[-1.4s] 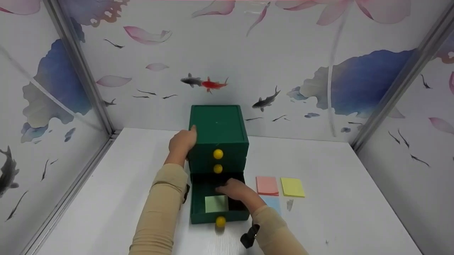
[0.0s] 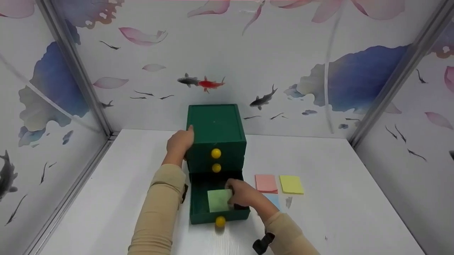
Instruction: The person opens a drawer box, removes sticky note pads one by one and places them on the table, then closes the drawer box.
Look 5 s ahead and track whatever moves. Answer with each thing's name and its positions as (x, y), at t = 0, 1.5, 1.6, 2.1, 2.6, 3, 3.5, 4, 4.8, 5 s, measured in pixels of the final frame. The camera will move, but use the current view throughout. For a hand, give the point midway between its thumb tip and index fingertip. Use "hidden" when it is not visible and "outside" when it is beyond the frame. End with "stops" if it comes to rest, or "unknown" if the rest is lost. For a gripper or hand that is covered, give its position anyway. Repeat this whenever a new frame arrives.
light green sticky note pad: (220, 200) (282, 208) (286, 209) (297, 208) stops
right hand: (231, 196) (290, 200) (294, 201) (306, 202) (306, 202) (306, 201) (304, 197) (283, 198) (256, 204) (252, 206)

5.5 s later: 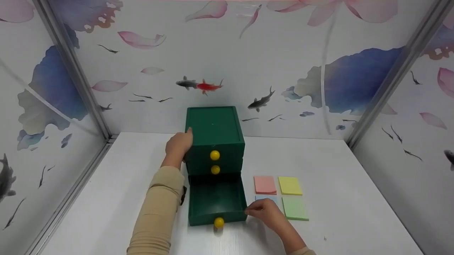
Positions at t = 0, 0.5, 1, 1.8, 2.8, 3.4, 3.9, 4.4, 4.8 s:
green drawer with yellow knob: (218, 204) (217, 202) (215, 198) (215, 195) (215, 192) (216, 191) (214, 188) (214, 186) (214, 184)
right hand: (248, 211) (249, 207) (246, 203) (246, 199) (245, 194) (246, 189) (243, 186) (242, 183) (241, 182)

